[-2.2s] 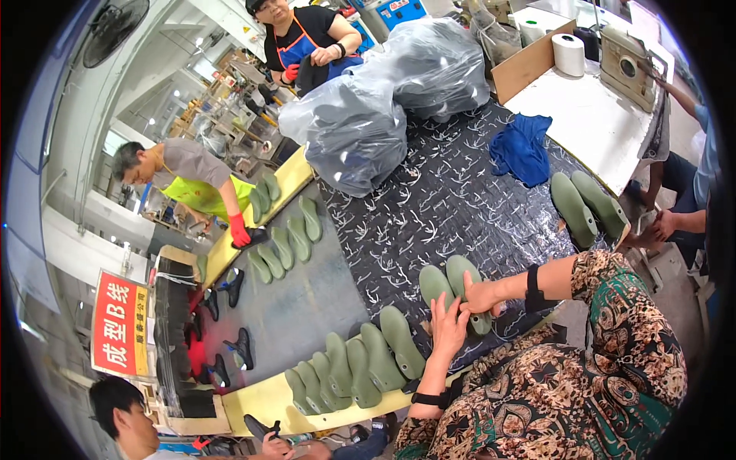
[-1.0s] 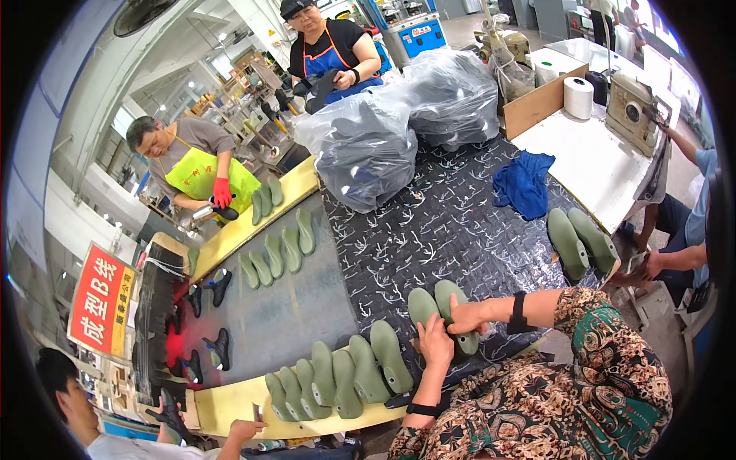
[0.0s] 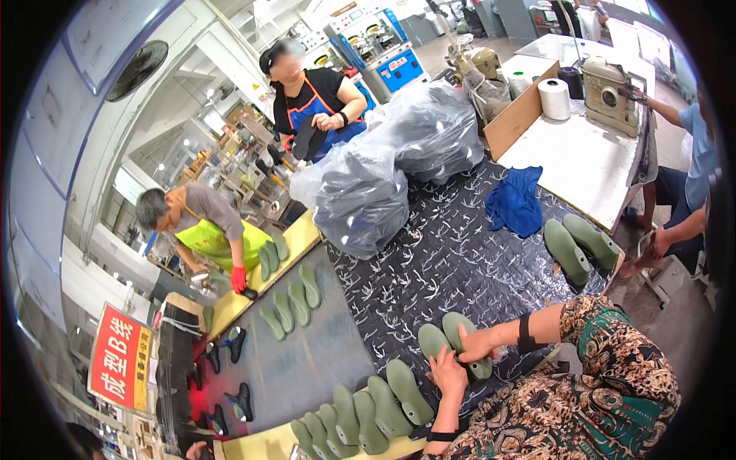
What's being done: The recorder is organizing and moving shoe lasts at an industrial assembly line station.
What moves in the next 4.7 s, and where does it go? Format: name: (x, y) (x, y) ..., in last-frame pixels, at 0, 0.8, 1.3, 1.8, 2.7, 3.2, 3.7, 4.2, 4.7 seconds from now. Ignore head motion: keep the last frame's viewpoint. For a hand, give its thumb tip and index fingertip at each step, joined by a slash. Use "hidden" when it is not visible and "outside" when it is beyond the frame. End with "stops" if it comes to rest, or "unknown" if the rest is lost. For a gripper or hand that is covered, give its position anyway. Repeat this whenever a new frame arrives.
green shoe last: (465, 340) (465, 340) (465, 340) (465, 340) (465, 340) (465, 340) (474, 351) (385, 314) (332, 294)
green shoe last: (566, 252) (566, 252) (566, 252) (566, 252) (479, 329) (481, 334) stops
green shoe last: (592, 240) (592, 240) (592, 240) (583, 231) (501, 312) (509, 315) stops
left hand: (453, 360)/(455, 351) (454, 361)/(455, 352) (447, 359)/(448, 353) (443, 366)/(442, 360) (469, 357)/(456, 362) (468, 362)/(457, 368) (457, 361)/(456, 361) (463, 363)/(459, 356) (481, 364)/(476, 356)
right hand: (461, 360)/(469, 323) (460, 360)/(470, 325) (467, 345)/(463, 326) (558, 245)/(574, 234) (485, 324)/(500, 292) (439, 331)/(437, 317) (455, 331)/(466, 321) (410, 298)/(413, 296) (354, 292)/(359, 293)

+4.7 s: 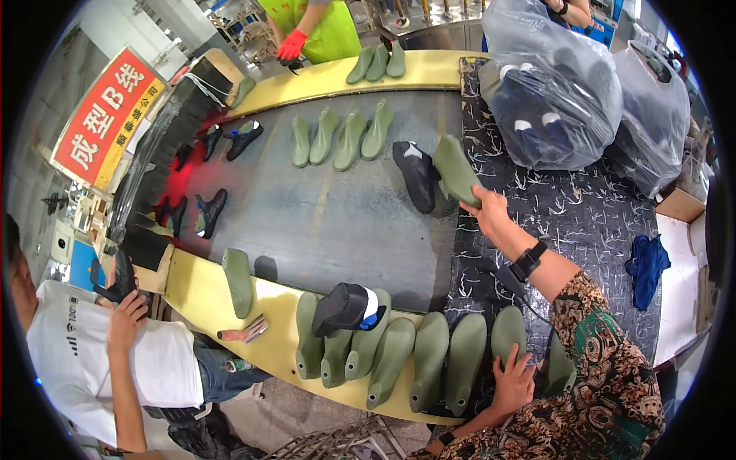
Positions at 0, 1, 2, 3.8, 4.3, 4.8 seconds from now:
green shoe last: (457, 171) (420, 129) stops
green shoe last: (559, 366) (559, 366) (530, 331) (512, 340) stops
green shoe last: (574, 351) (574, 351) (598, 286) (427, 117) stops
blue cloth: (646, 269) (646, 269) (646, 269) (646, 269) (643, 265) (636, 317)
left hand: (529, 377)/(533, 366) (515, 364)/(521, 356) (524, 366)/(532, 341) (519, 363)/(507, 347) (522, 368)/(519, 348) (610, 328)/(605, 300)
right hand: (472, 186)/(470, 190) (596, 298)/(601, 285) (617, 277)/(621, 263) (587, 307)/(594, 287) (623, 271)/(642, 254) (619, 343)/(636, 305)

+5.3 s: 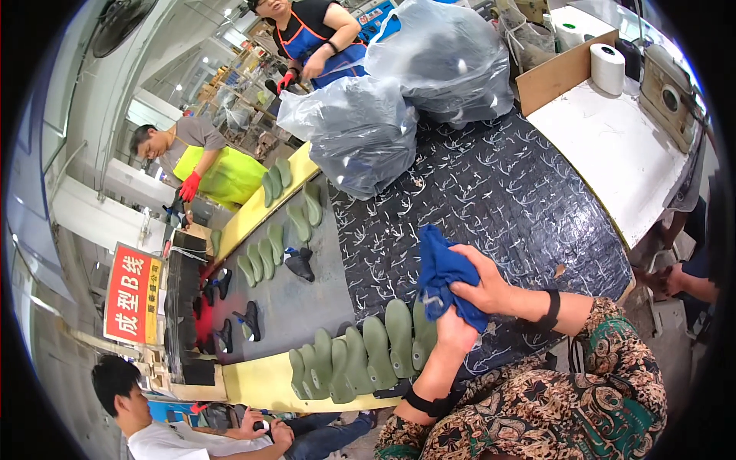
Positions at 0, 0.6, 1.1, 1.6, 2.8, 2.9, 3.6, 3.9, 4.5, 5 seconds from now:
blue cloth: (446, 277) (532, 182) (543, 218) stops
green shoe last: hidden hidden hidden hidden hidden hidden hidden outside (472, 394) (474, 327)
green shoe last: hidden hidden hidden hidden hidden hidden hidden outside outside (455, 430)
left hand: (440, 280)/(457, 264) (485, 329)/(506, 293) (396, 421)/(404, 407) outside outside outside outside outside outside outside/(433, 452)
right hand: (451, 289)/(449, 250) (539, 182)/(546, 154) (514, 201)/(507, 184) (399, 423)/(385, 420) outside outside outside outside (498, 403)/(483, 398) (507, 347)/(495, 375)

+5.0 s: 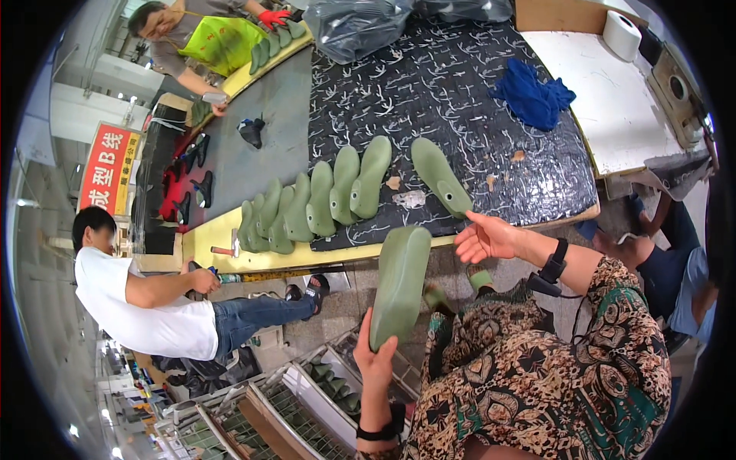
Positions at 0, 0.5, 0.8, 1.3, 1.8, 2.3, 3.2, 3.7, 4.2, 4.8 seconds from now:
green shoe last: (440, 176) (422, 163) stops
green shoe last: (399, 285) (468, 226) (487, 146) (477, 150) (447, 143) stops
green shoe last: hidden hidden hidden hidden hidden hidden (436, 374) (444, 347) (436, 361) (445, 338)
left hand: (392, 338)/(369, 313) (408, 274)/(393, 236) (406, 296)/(393, 275) (432, 403)/(430, 402) (425, 393)/(423, 390) (374, 416)/(383, 420) (411, 438)/(417, 436) outside (414, 437)/(411, 454) (339, 391)/(345, 409)
right hand: (475, 201)/(457, 234) (508, 203)/(484, 201) (504, 160)/(507, 145) (489, 153)/(481, 132) (437, 132)/(439, 113) (434, 265)/(418, 262) (457, 361)/(444, 359) (458, 345)/(455, 338) (451, 357)/(452, 348) (463, 336)/(462, 327)

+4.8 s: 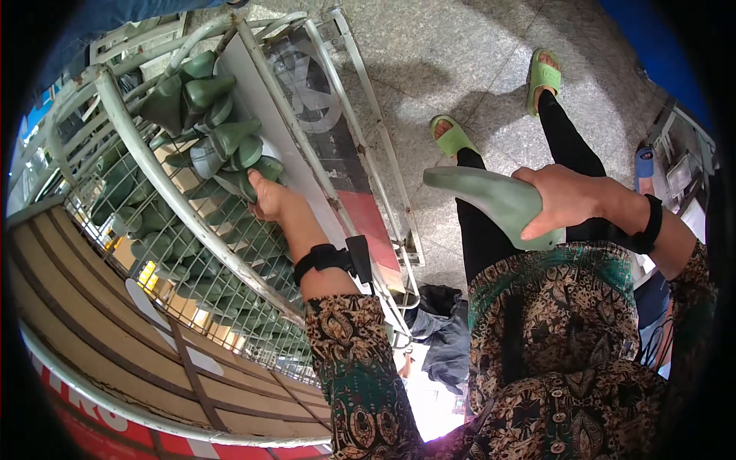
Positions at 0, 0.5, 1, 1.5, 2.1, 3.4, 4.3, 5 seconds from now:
green shoe last: (497, 201) (519, 203) (686, 240) hidden hidden hidden hidden hidden
green shoe last: (239, 183) (313, 186) (322, 210) (395, 223) hidden (168, 360) (146, 350) (563, 354)
left hand: (249, 170)/(256, 193) (315, 210)/(301, 216) (333, 205)/(317, 192) (372, 246)/(338, 213) outside/(575, 458) (226, 389)/(209, 365) (245, 400)/(235, 357) (519, 385)/(530, 321)
right hand: (531, 237)/(522, 189) (541, 259)/(532, 199) (681, 299)/(656, 249) unknown

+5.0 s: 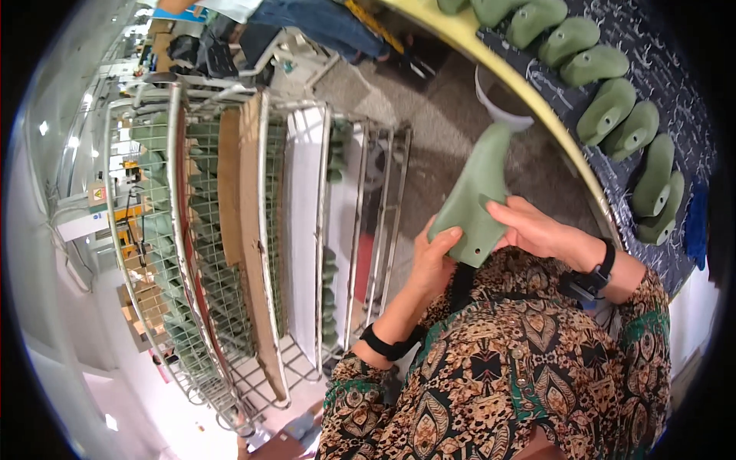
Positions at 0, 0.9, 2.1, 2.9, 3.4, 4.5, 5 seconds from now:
green shoe last: (475, 201) (506, 261) (490, 242) (467, 235) (640, 102) hidden hidden
green shoe last: hidden hidden (312, 312) (353, 302) (421, 196) outside (678, 96)
left hand: (455, 230)/(460, 213) (331, 286)/(327, 293) (327, 325)/(316, 328) (353, 309)/(357, 313) (386, 225)/(391, 222) unknown
right hand: (493, 207)/(470, 206) (513, 276)/(514, 266) (500, 257)/(502, 246) (473, 261)/(479, 248) (643, 129)/(631, 112) unknown

